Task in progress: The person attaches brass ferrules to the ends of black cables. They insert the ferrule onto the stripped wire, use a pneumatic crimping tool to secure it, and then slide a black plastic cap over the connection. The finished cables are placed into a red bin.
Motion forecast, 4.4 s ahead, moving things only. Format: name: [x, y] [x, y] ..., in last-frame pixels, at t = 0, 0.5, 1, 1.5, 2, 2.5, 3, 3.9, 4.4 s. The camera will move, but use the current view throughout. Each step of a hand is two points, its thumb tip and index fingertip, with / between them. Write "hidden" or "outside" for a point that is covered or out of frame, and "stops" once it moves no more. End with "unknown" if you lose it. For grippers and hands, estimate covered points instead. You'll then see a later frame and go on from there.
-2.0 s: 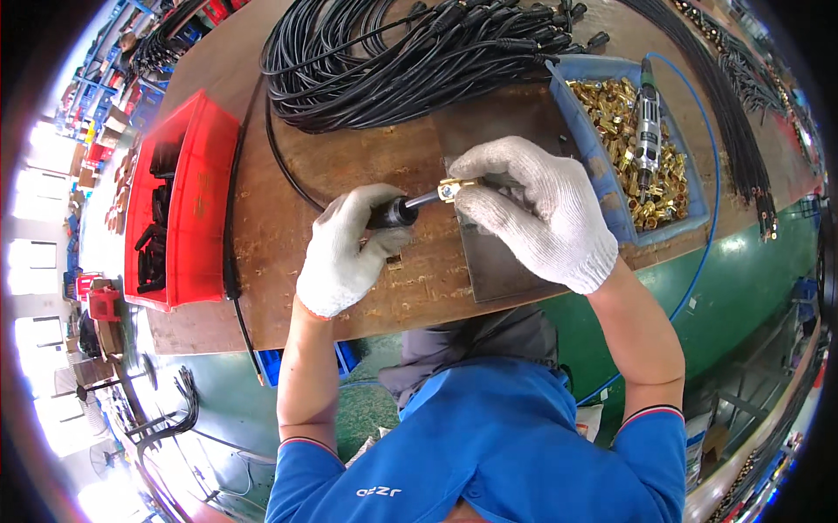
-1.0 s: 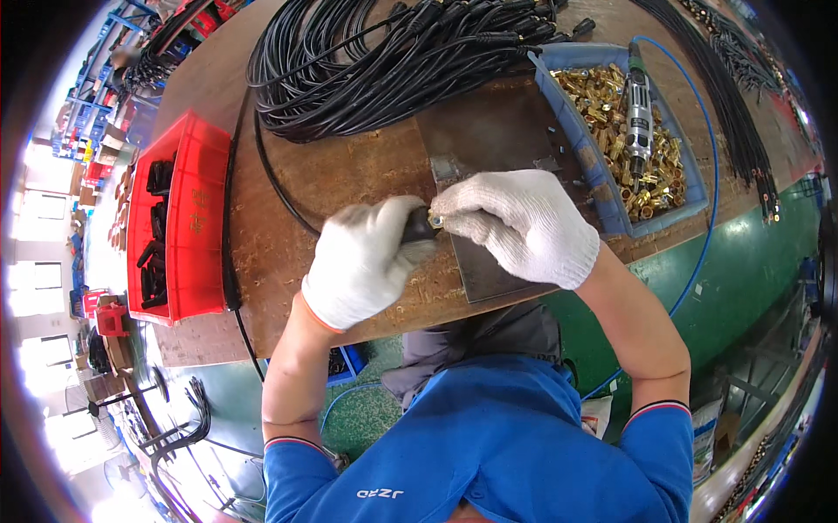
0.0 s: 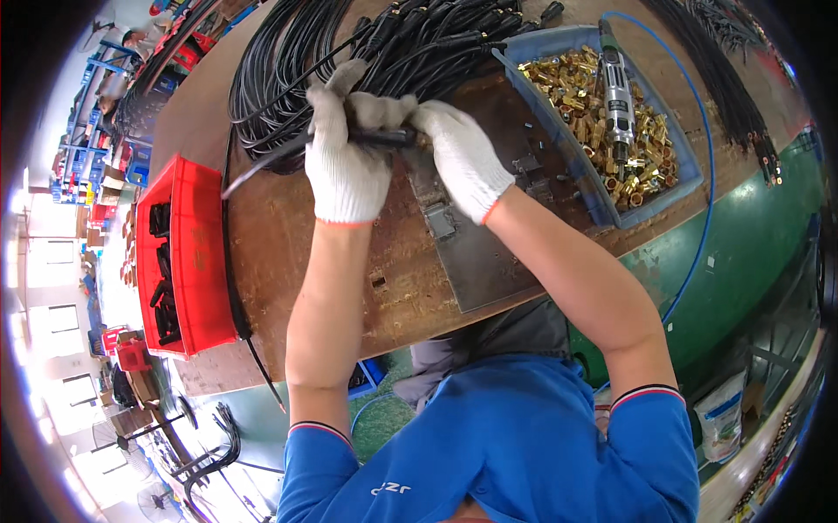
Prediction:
black cable with plastic cap: [380, 136] [393, 110] [368, 132] [387, 251] [386, 261] hidden hidden hidden hidden
black cable with plastic cap: [240, 318] [240, 318] [240, 318] [240, 318] [240, 318] [240, 318] [308, 277] [302, 245] [303, 249]
left hand: [295, 95]/[366, 74] [419, 108]/[434, 110] [388, 102]/[408, 104] [329, 214]/[385, 197] [334, 225]/[394, 198] [273, 350]/[252, 349] [368, 316]/[362, 299] [401, 254]/[416, 228] [410, 225]/[414, 208]
right hand: [415, 113]/[403, 127] [401, 92]/[386, 108] [402, 96]/[392, 99] [387, 282]/[380, 236] [378, 286]/[368, 253] [440, 210]/[434, 201] [404, 296]/[403, 273] [440, 248]/[459, 239] [498, 160]/[507, 160]

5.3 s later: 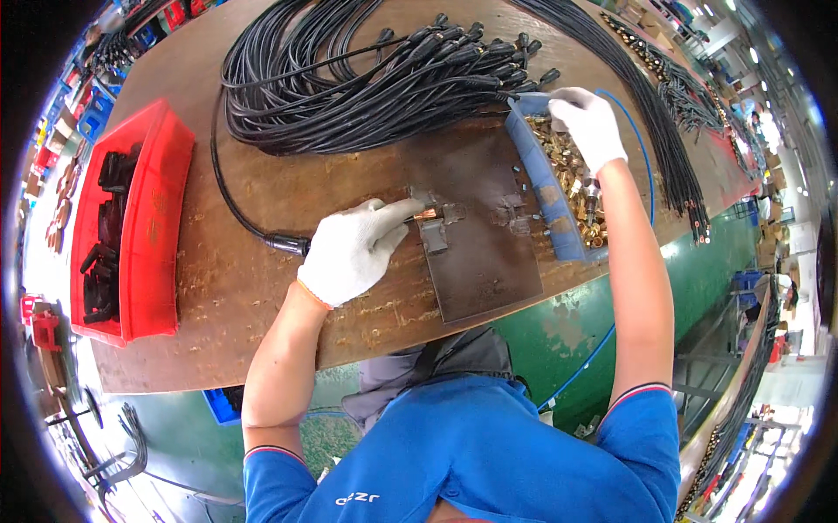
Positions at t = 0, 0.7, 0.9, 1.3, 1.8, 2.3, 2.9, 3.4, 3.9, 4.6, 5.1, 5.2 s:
brass ferrule: hidden [454, 204] [446, 214] [441, 205] [442, 209] [441, 210] [440, 211] [433, 213] stops
left hand: [397, 232]/[415, 204] [407, 228]/[417, 207] [411, 227]/[420, 207] [408, 220]/[414, 204] [408, 219]/[416, 200] [408, 219]/[415, 201] [411, 223]/[417, 205] [412, 227]/[414, 206] stops
right hand: [552, 107]/[548, 101] [470, 192]/[452, 186] [462, 198]/[448, 193] [463, 200]/[445, 192] [462, 203]/[441, 195] unknown

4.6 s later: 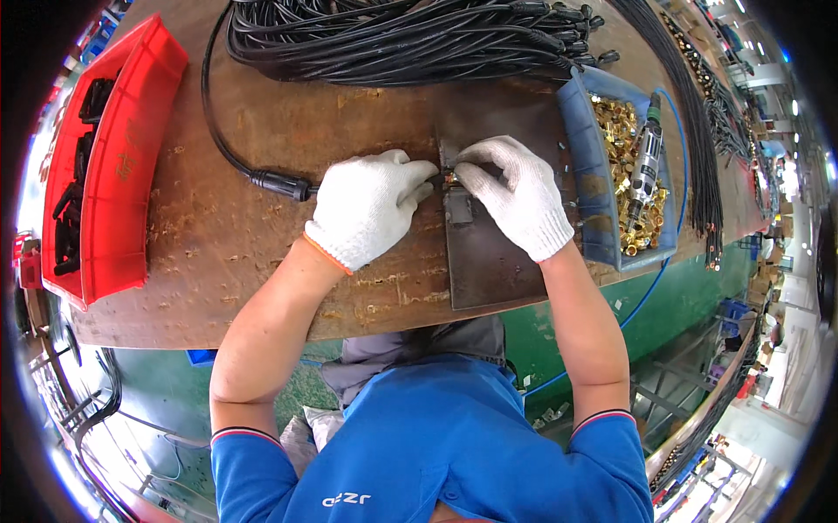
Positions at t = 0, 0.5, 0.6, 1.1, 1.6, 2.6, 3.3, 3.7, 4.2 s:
silver pneumatic tool with blue hose: [647, 160] [647, 160] [647, 160] [649, 156] [700, 174] [536, 121] [536, 123] [587, 116] [650, 152]
right hand: [463, 172]/[467, 164] [462, 172]/[466, 162] [462, 172]/[466, 162] [641, 160]/[671, 146] [708, 163]/[692, 133] [501, 163]/[495, 99] [468, 127]/[475, 105] [595, 55]/[567, 44] [642, 126]/[647, 130]

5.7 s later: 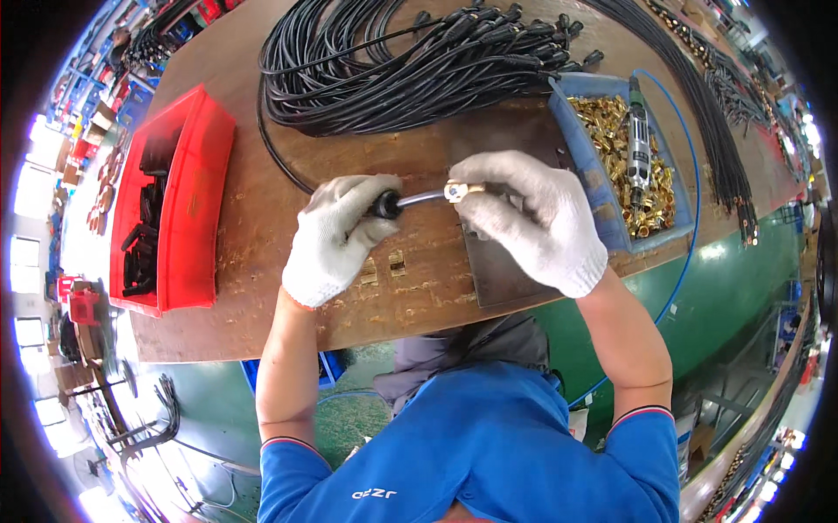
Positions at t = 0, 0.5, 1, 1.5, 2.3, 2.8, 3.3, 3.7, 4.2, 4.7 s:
black cable with plastic cap: [385, 205] [411, 217] [437, 218] [449, 219] [431, 135] [422, 101] [435, 117] [406, 175] [415, 233] [474, 7]
brass ferrule: [457, 191] [454, 210] [460, 216] [469, 216] hidden hidden hidden [443, 182] [422, 244] outside
left hand: [392, 227]/[390, 186] [409, 239]/[411, 198] [440, 244]/[434, 204] [442, 238]/[446, 199] [391, 94]/[432, 97] [464, 101]/[470, 99] [470, 115]/[482, 117] [346, 129]/[401, 143] [383, 172]/[441, 172] [400, 258]/[383, 226]
right hand: [464, 206]/[460, 185] [467, 218]/[469, 203] [469, 222]/[466, 202] [474, 220]/[472, 207] [468, 113]/[455, 132] [450, 86]/[431, 102] [455, 107]/[436, 112] [481, 173]/[476, 150] [411, 261]/[416, 216] [505, 118]/[510, 88]

